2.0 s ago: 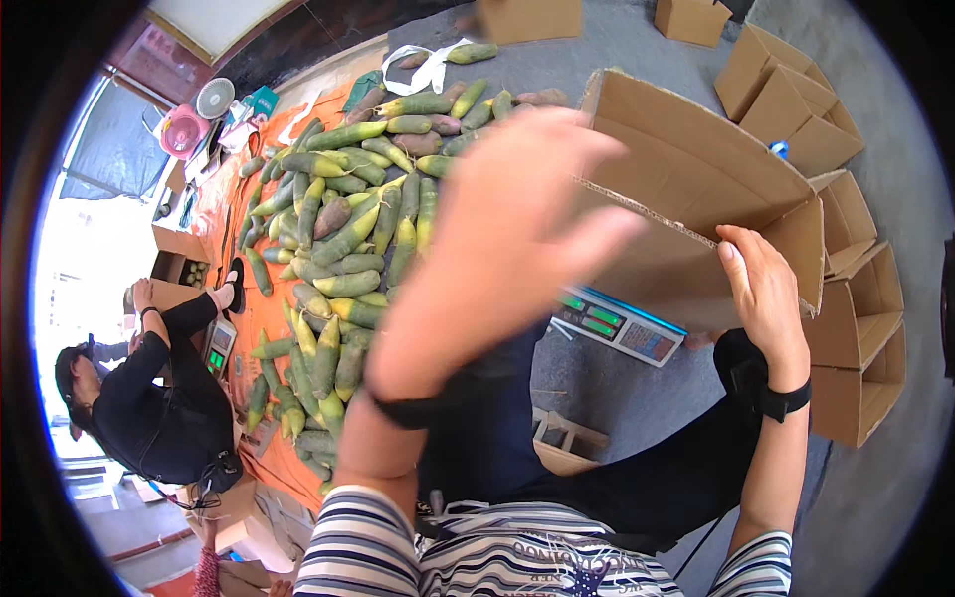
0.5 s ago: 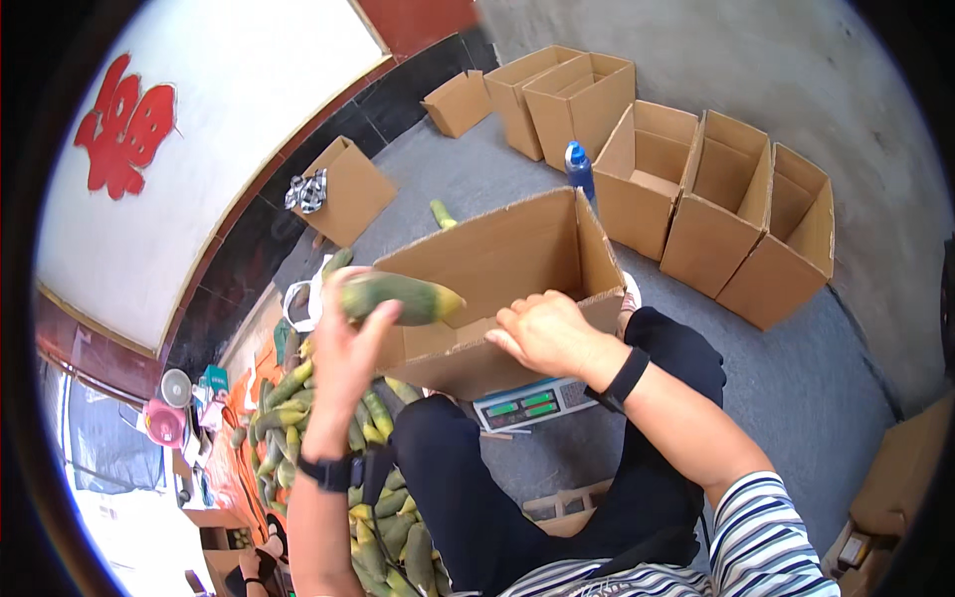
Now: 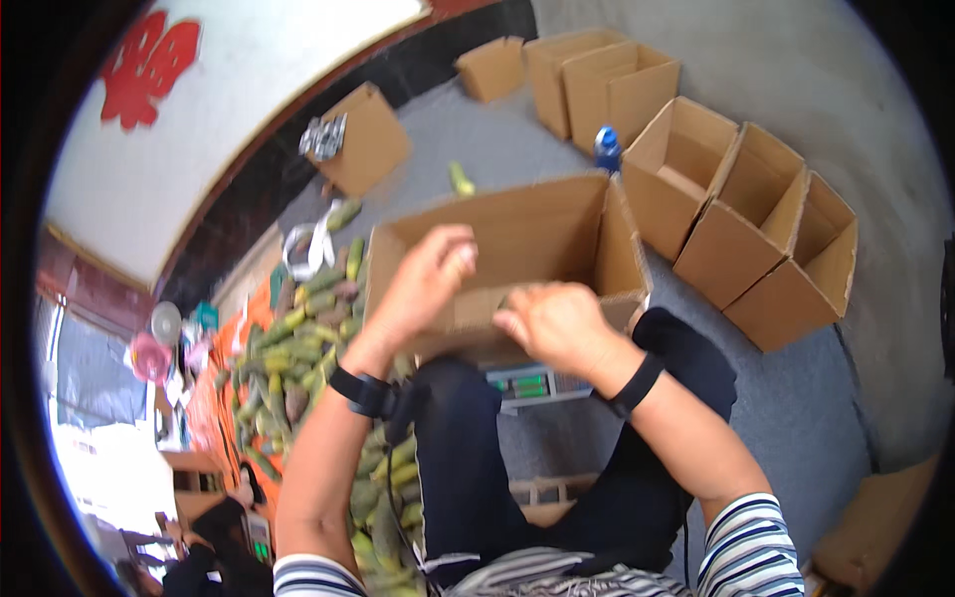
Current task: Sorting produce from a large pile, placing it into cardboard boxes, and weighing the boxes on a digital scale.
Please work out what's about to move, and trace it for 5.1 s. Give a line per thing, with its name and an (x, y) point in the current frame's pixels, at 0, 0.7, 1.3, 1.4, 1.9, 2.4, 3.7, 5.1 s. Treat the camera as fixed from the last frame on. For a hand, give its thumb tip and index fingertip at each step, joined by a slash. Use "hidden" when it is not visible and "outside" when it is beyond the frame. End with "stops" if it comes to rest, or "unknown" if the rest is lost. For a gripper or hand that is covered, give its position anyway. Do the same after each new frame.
open cardboard box: (504, 269) (480, 283) (497, 268) (505, 266) (523, 264) (514, 258) (484, 275) (508, 276)
green radish: hidden (397, 513) (386, 499) (360, 484) (315, 250) (540, 278) stops
left hand: (468, 254)/(472, 238) (406, 529)/(383, 520) (398, 522)/(369, 502) (379, 498)/(340, 481) (351, 274)/(314, 245) (461, 258)/(457, 229) (352, 516)/(332, 514) (378, 344)/(369, 320)
right hand: (497, 320)/(527, 315) (519, 293)/(537, 289) (510, 298)/(532, 296) (511, 302)/(537, 299) (504, 309)/(533, 308) (493, 322)/(518, 318) (528, 309)/(546, 288) (519, 328)/(540, 305)

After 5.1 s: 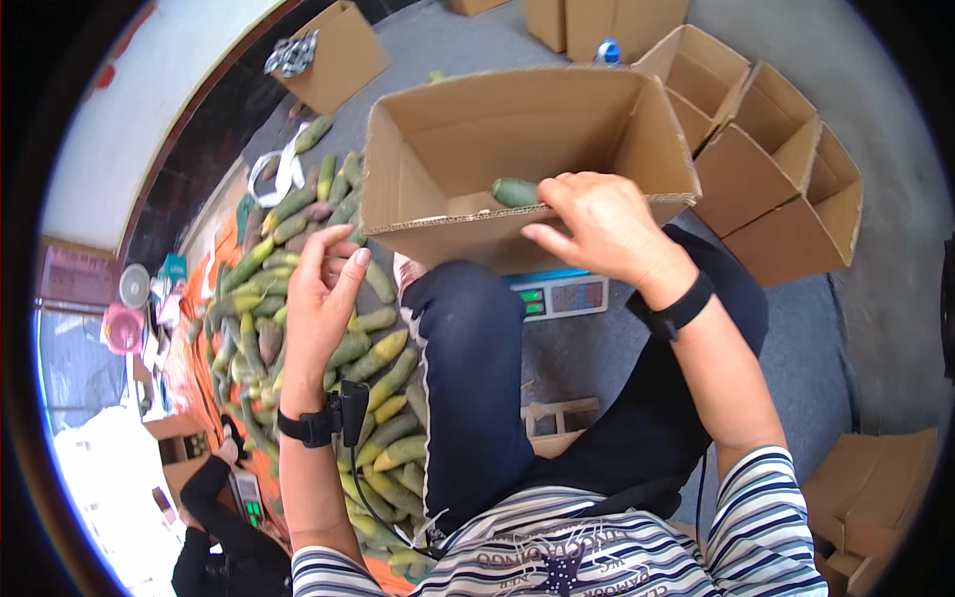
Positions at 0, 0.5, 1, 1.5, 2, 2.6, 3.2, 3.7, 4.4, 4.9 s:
open cardboard box: (522, 172) (484, 169) (458, 164) (473, 157) (535, 155) (565, 218) (520, 152) (489, 167) (511, 165) (543, 158)
large green radish: (322, 359) (322, 359) (327, 362) (350, 363) (293, 351) (516, 60) (514, 192) stops
green radish: hidden hidden hidden hidden hidden hidden hidden (338, 430) (345, 422) (292, 367)
left hand: (363, 257)/(351, 230) (368, 398)/(351, 387) (327, 364)/(323, 340) (373, 384)/(352, 355) (324, 370)/(283, 357) (426, 186)/(322, 71) (486, 192)/(482, 151) (347, 443)/(332, 432) (346, 446)/(326, 431) (319, 377)/(283, 366)
right hand: (535, 232)/(559, 206) (544, 220)/(561, 196) (543, 232)/(565, 198) (539, 232)/(557, 199) (531, 237)/(557, 210) (526, 246)/(551, 219) (544, 243)/(564, 224) (551, 210)/(564, 190) (540, 209)/(566, 193) (533, 220)/(556, 202)

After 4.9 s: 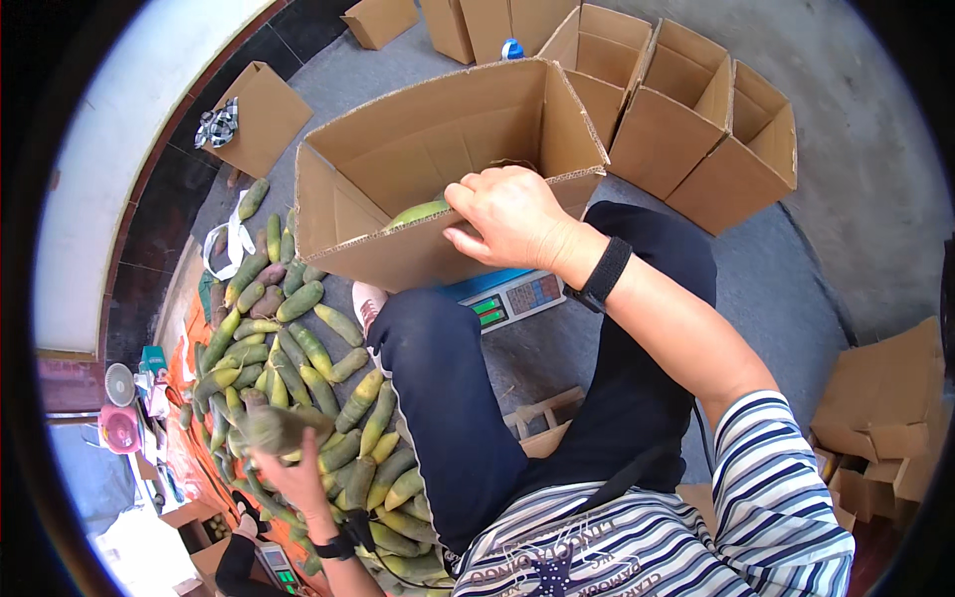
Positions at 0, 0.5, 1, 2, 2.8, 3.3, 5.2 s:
green radish: (279, 430) (431, 174) (429, 192) (429, 192) hidden hidden hidden
green radish: hidden hidden (354, 480) (342, 481) (496, 163) hidden hidden
left hand: (304, 433)/(270, 430) (369, 208)/(342, 165) (356, 474)/(340, 473) (362, 488)/(338, 478) (416, 335)/(387, 292) (393, 384)/(334, 336) (446, 416)/(439, 404)
right hand: (454, 233)/(471, 210) (458, 247)/(472, 221) (459, 223)/(474, 198) (437, 227)/(469, 198) (447, 238)/(464, 204) (519, 203)/(512, 137) unknown

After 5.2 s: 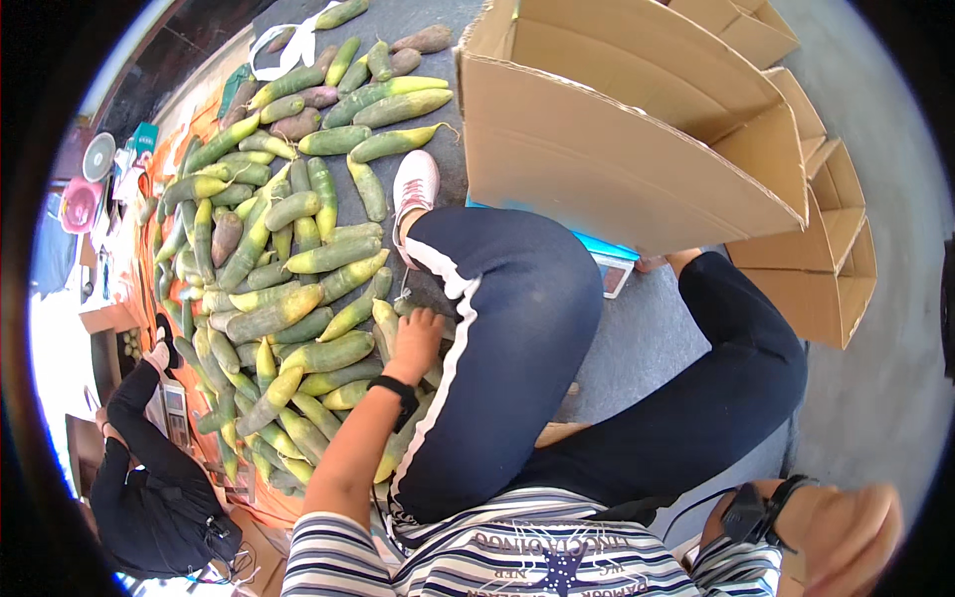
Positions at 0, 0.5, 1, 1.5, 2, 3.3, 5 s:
open cardboard box: (627, 127) (627, 127) (626, 113) (630, 142) (619, 117) (632, 102) (614, 120)
green radish: (391, 328) (382, 326) (318, 210) (645, 60) (652, 135) stops
left hand: (425, 341)/(424, 325) (420, 345)/(418, 334) (263, 263)/(256, 208) (603, 37)/outside (392, 338)/(366, 329) (465, 109)/(479, 61) (342, 336)/(318, 311)

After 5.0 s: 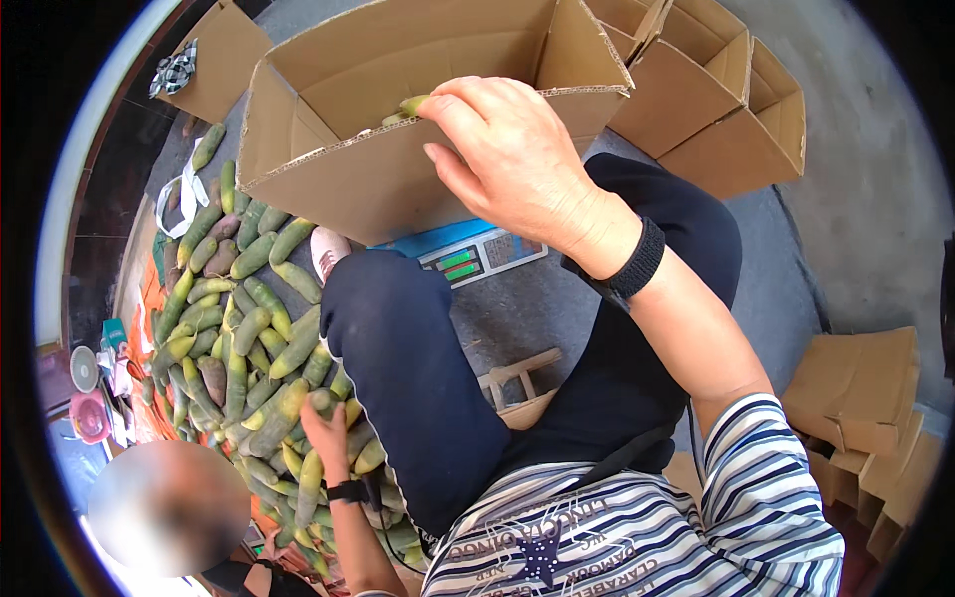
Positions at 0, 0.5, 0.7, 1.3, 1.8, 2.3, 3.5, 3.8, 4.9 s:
open cardboard box: (425, 112) (421, 103) (421, 100) (411, 101) (417, 98) (417, 98) (424, 101) (434, 104) (769, 399)
green radish: (319, 403) (90, 261) (351, 108) hidden hidden hidden (445, 110) (445, 110) hidden
right hand: (435, 145)/(430, 116) (442, 163)/(432, 125) (440, 174)/(423, 126) (442, 161)/(426, 117) (730, 269)/(754, 207) (602, 400)/(653, 317) (580, 47)/(633, 62) (597, 62)/(609, 74) (792, 476)/(793, 480)

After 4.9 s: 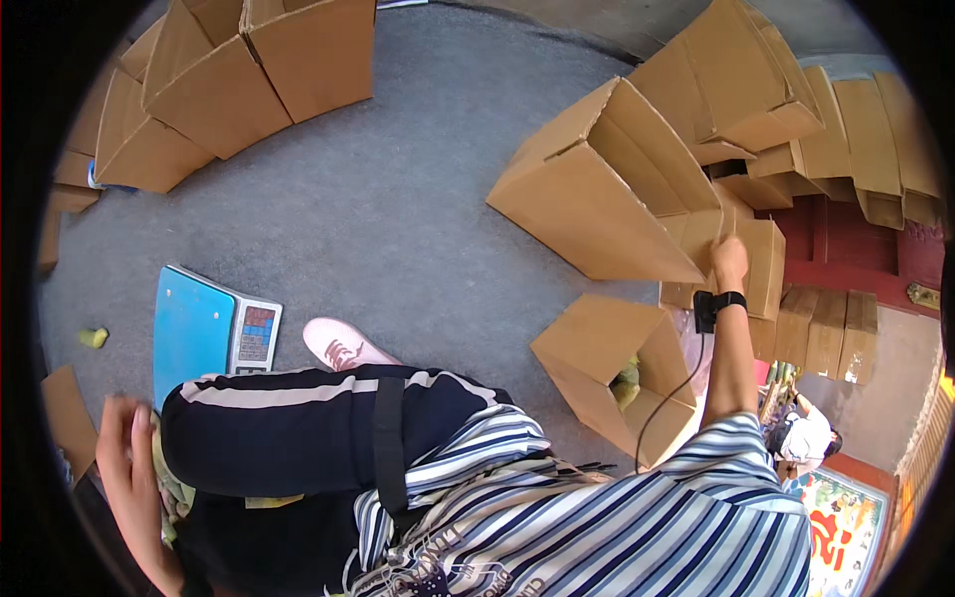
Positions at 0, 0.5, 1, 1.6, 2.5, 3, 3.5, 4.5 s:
open cardboard box: (612, 187) (614, 190) (605, 209) (529, 266) stops
open cardboard box: (316, 52) (316, 52) (316, 52) (309, 7) (296, 164) (75, 293) (113, 426) (113, 441)
green radish: hidden hidden hidden hidden hidden hidden outside (264, 510)
left hand: (137, 413)/(141, 423) (182, 540)/(178, 538) (199, 549)/(191, 549) (220, 562)/(201, 562) (210, 568)/(197, 568) (238, 575)/(208, 584) (244, 566)/(205, 576) (284, 502)/(281, 515)
right hand: (714, 232)/(720, 233) (485, 179)/(484, 167) (530, 215)/(538, 210) (356, 31)/outside (362, 207)/(352, 178) (133, 244)/(121, 228) (126, 418)/(111, 408) (117, 417)/(100, 399)

